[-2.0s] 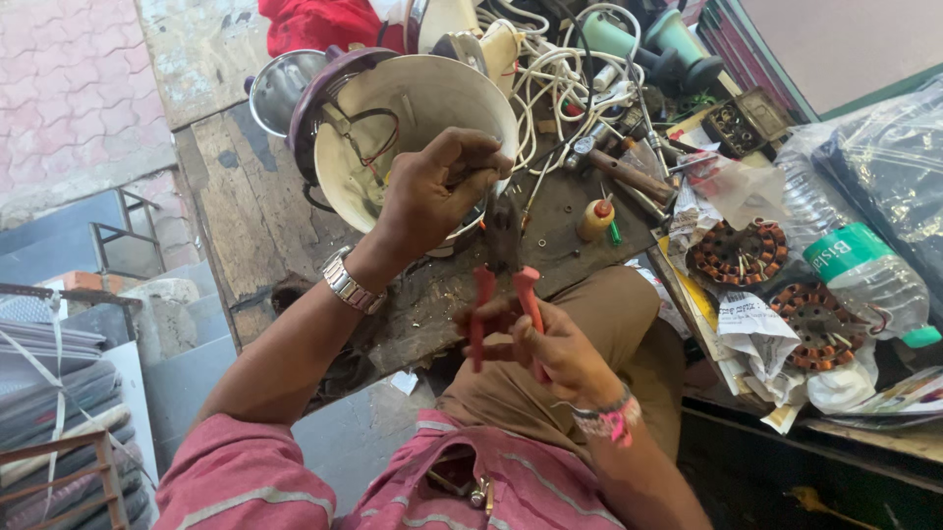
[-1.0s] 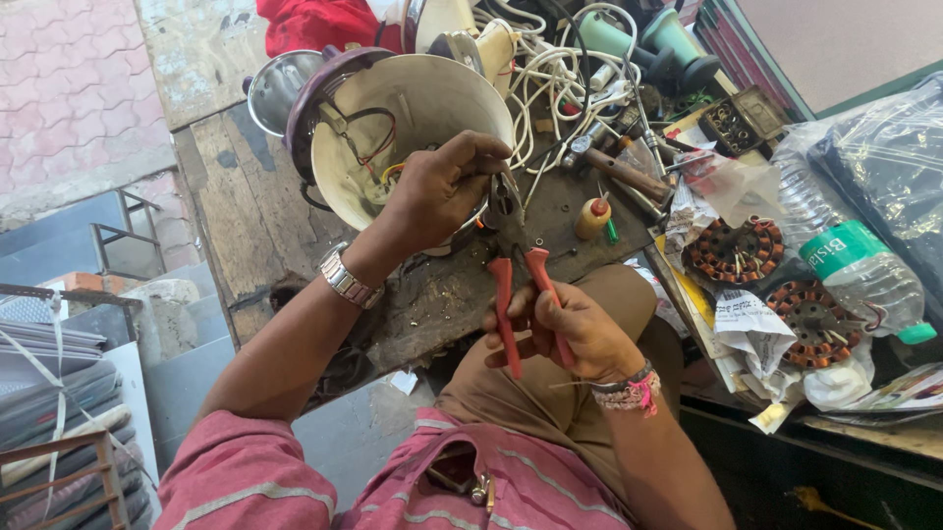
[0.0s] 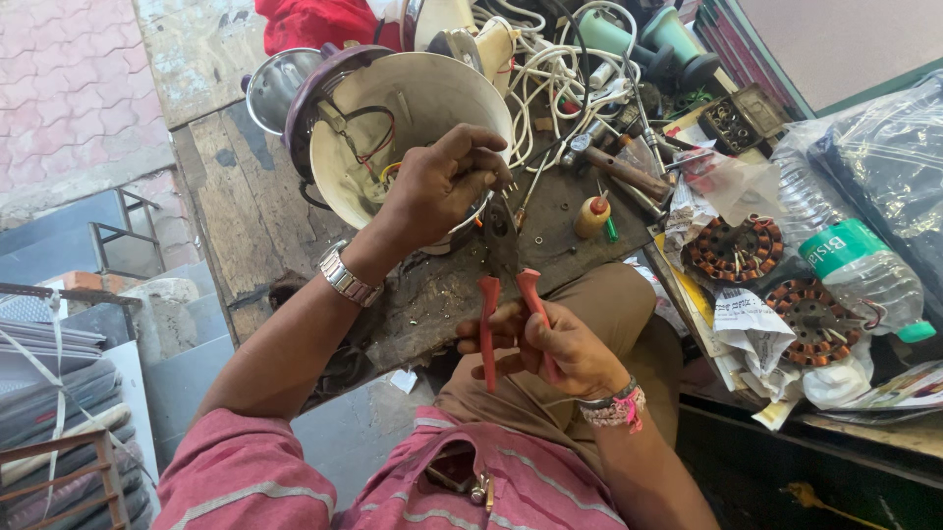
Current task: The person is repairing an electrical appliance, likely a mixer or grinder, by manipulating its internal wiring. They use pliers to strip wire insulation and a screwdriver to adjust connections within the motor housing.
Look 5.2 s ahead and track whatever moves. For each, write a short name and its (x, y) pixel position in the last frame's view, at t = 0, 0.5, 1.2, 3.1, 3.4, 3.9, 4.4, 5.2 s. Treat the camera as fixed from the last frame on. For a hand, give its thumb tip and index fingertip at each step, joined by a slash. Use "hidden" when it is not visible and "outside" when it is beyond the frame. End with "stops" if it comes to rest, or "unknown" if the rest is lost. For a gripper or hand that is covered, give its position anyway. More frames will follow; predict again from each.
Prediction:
red-handled pliers: (505, 277) (512, 268) (499, 260) hidden hidden hidden (662, 299) (580, 349)
cream mixer housing with purple base: (407, 138) (407, 138) (407, 138) (492, 353) (503, 370) (493, 329) (421, 226) (402, 146)
left hand: (488, 176)/(496, 144) (490, 175)/(492, 147) (487, 172)/(488, 148) (513, 510)/(505, 496) outside/(513, 514) (526, 489)/(513, 462) (488, 338)/(454, 310) (522, 316)/(522, 309)
right hand: (542, 319)/(493, 324) (547, 309)/(493, 316) (525, 304)/(486, 306) (826, 6)/(830, 6) (839, 25)/(845, 20) (892, 80)/(899, 66) (641, 352)/(643, 327) (573, 399)/(571, 378)

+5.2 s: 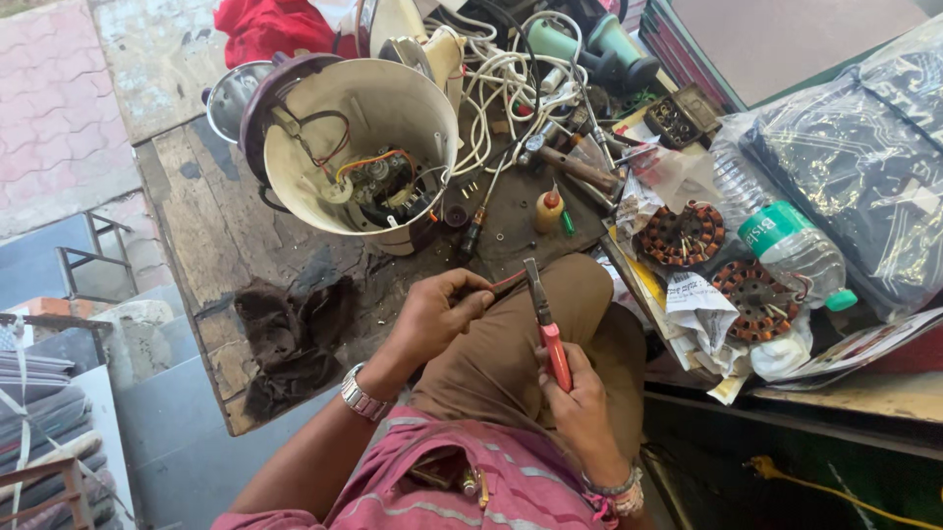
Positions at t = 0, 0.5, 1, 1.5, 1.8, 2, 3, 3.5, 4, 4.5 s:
red-handled pliers: (548, 327) (531, 328) (522, 319) (537, 315) (538, 292) (534, 282) (511, 307) (520, 328) (569, 367) (579, 342)
short red wire: (505, 280) (485, 285) (471, 269) (456, 254) (470, 235) (470, 236) (468, 251) (467, 241) (489, 247) (506, 251)
left hand: (488, 299)/(489, 292) (441, 257)/(448, 239) (489, 291)/(493, 272) (449, 253)/(453, 241) (466, 240)/(469, 234) (473, 244)/(475, 238) (486, 271)/(479, 270) (483, 254)/(478, 255) (567, 9)/outside (506, 241)/(509, 231)
right hand: (545, 376)/(542, 356) (528, 383)/(523, 359) (527, 382)/(523, 352) (532, 375)/(529, 352) (533, 354)/(530, 325) (525, 344)/(523, 312) (517, 349)/(510, 343) (539, 368)/(526, 371) (583, 405)/(562, 385) (574, 379)/(571, 376)

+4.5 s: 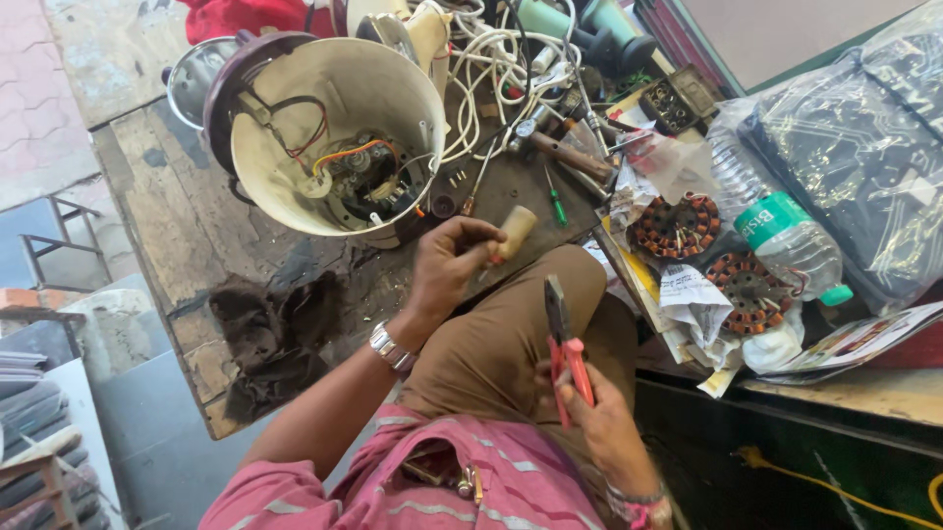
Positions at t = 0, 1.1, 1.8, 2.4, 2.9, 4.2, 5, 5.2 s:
red-handled pliers: (564, 346) (534, 301) (547, 288) (502, 307) (501, 278) (526, 262) (512, 193) (512, 193)
left hand: (492, 244)/(495, 234) (493, 250)/(485, 205) (492, 249)/(487, 249) (484, 257)/(480, 246) (477, 256)/(476, 242) (462, 270)/(477, 257) (468, 276)/(476, 279) (469, 312)/(474, 316)
right hand: (558, 384)/(555, 380) (521, 350)/(525, 332) (535, 350)/(556, 310) (502, 332)/(487, 311) (493, 302)/(500, 264) (529, 281)/(509, 268) (497, 273)/(483, 240) (487, 312)/(462, 289)

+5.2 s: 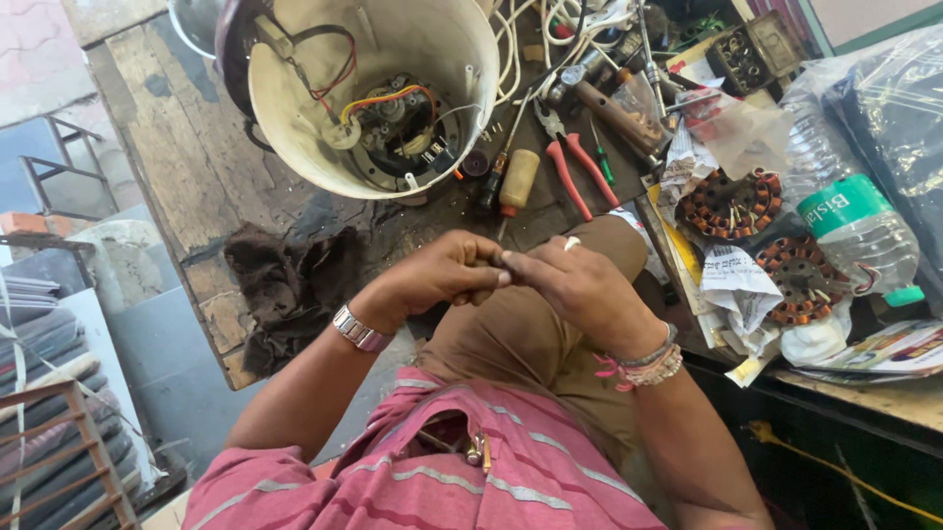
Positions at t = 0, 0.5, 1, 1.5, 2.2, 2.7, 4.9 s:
cream mixer housing with purple base: (370, 93) (370, 93) (370, 93) (370, 93) (391, 80) (442, 126) (495, 169)
short red wire: hidden (519, 257) (495, 254) (537, 223) (536, 245) (564, 256) hidden
left hand: (507, 277)/(511, 282) (514, 267)/(516, 254) (494, 264)/(491, 249) (388, 173)/(295, 130) (321, 18)/(283, 9) (360, 18)/outside (543, 51)/(540, 33)
right hand: (528, 281)/(505, 253) (527, 249)/(533, 246) (506, 259)/(510, 245) (566, 216)/(565, 211) (540, 247)/(539, 239) (561, 252)/(563, 244) (531, 168)/(536, 154)

